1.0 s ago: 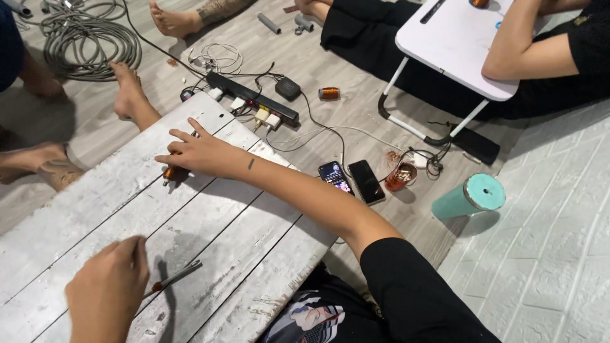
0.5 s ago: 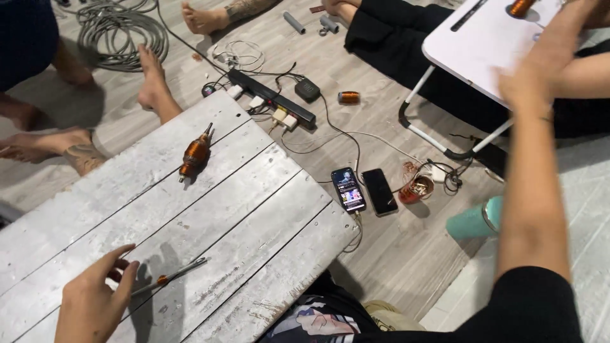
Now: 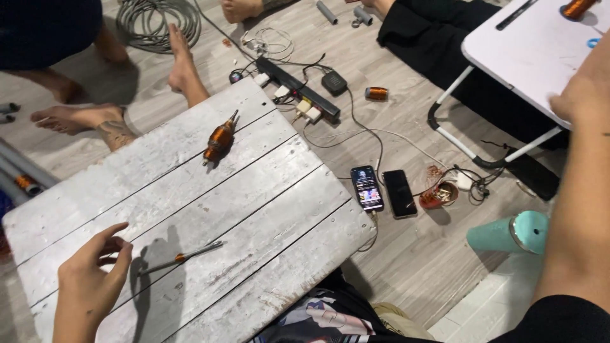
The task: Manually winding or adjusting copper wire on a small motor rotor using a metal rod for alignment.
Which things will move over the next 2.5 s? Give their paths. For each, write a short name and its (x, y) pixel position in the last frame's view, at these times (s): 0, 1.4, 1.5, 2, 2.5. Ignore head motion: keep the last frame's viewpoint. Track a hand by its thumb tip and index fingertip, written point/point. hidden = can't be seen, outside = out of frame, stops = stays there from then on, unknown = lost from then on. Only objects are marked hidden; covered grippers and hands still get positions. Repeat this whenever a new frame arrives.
copper-wound motor rotor: (220, 140) (222, 153) stops
left hand: (128, 251)/(122, 229) (321, 313)/(334, 271) (314, 304)/(333, 269) (318, 299)/(338, 266) (311, 305)/(323, 280)
right hand: (541, 78)/(584, 41) (242, 153)/(209, 139) (245, 158)/(208, 144) (435, 332)/(435, 333) (349, 329)/(325, 320)

